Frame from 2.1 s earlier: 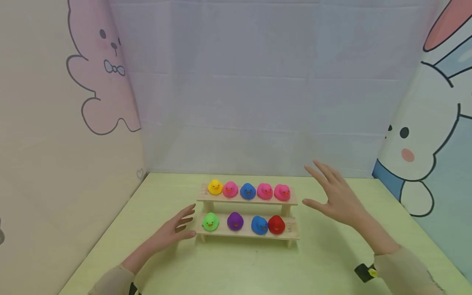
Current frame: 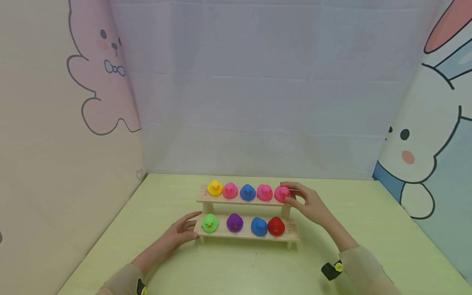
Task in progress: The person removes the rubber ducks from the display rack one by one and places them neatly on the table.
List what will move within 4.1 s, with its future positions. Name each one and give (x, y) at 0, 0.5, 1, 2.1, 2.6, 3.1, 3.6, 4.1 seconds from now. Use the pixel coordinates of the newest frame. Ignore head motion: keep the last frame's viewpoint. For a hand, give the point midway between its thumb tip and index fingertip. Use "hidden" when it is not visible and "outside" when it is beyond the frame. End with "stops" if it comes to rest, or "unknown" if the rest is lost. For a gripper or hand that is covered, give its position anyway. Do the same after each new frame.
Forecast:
pink rubber duck: (282, 193) (290, 188) (299, 182) (303, 199) stops
right hand: (282, 193) (289, 186) (299, 183) (303, 198) stops

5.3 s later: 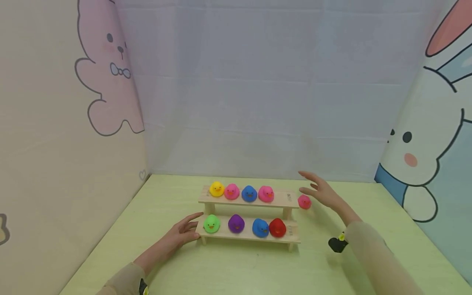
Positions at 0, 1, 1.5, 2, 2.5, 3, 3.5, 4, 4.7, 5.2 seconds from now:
pink rubber duck: (266, 193) (266, 193) (266, 193) (266, 193) (266, 194) (268, 191) (280, 183) (299, 178) (318, 184) (323, 192)
right hand: (299, 181) (273, 179) (266, 188) (266, 193) (265, 193) (268, 190) (280, 183) (299, 178) (318, 183) (324, 191)

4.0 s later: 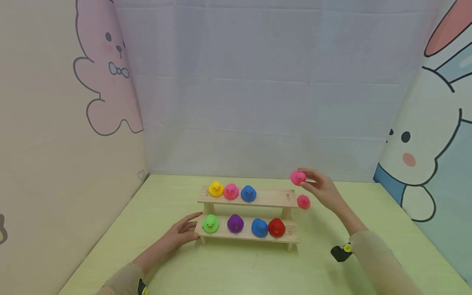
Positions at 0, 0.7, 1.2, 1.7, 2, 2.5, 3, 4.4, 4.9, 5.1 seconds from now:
pink rubber duck: (298, 178) (317, 183) (322, 191) (323, 199) (323, 203) stops
right hand: (298, 178) (317, 183) (323, 191) (323, 199) (323, 201) (324, 202) (323, 201) (302, 175) (277, 170) (269, 171)

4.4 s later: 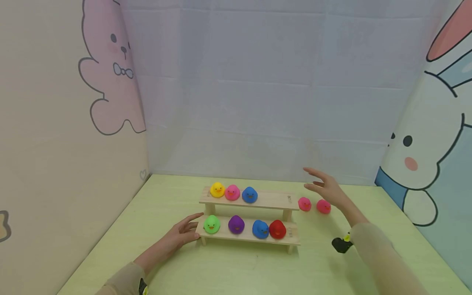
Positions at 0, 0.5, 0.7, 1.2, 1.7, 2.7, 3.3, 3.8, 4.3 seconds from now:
blue rubber duck: (250, 195) (250, 195) (250, 195) (250, 195) (250, 195) (250, 194) (251, 194) (263, 191) (278, 187)
right hand: (304, 177) (279, 172) (270, 173) (253, 182) (248, 192) (249, 193) (250, 192) (262, 189) (278, 186)

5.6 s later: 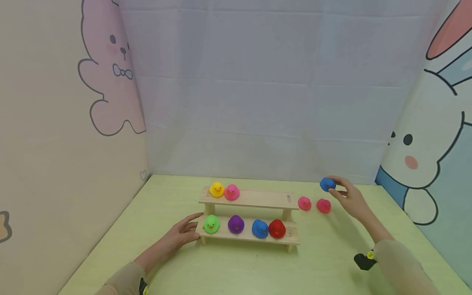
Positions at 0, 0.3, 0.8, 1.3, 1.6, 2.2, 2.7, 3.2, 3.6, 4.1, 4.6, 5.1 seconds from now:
blue rubber duck: (327, 184) (336, 187) (341, 196) (342, 204) (344, 207) stops
right hand: (327, 184) (336, 186) (342, 195) (343, 201) (345, 204) (346, 205) (346, 205) (346, 205) (346, 205) (342, 193) (317, 173) (287, 164)

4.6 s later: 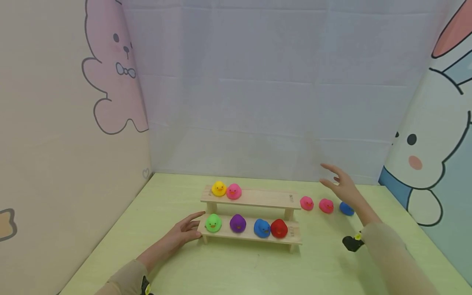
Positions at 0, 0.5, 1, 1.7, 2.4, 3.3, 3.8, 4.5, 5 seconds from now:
pink rubber duck: (234, 191) (234, 191) (234, 191) (234, 191) (234, 192) (235, 190) (243, 182) (271, 173) (291, 174)
right hand: (320, 172) (289, 163) (259, 164) (234, 178) (230, 190) (231, 188) (240, 181) (269, 172) (290, 173)

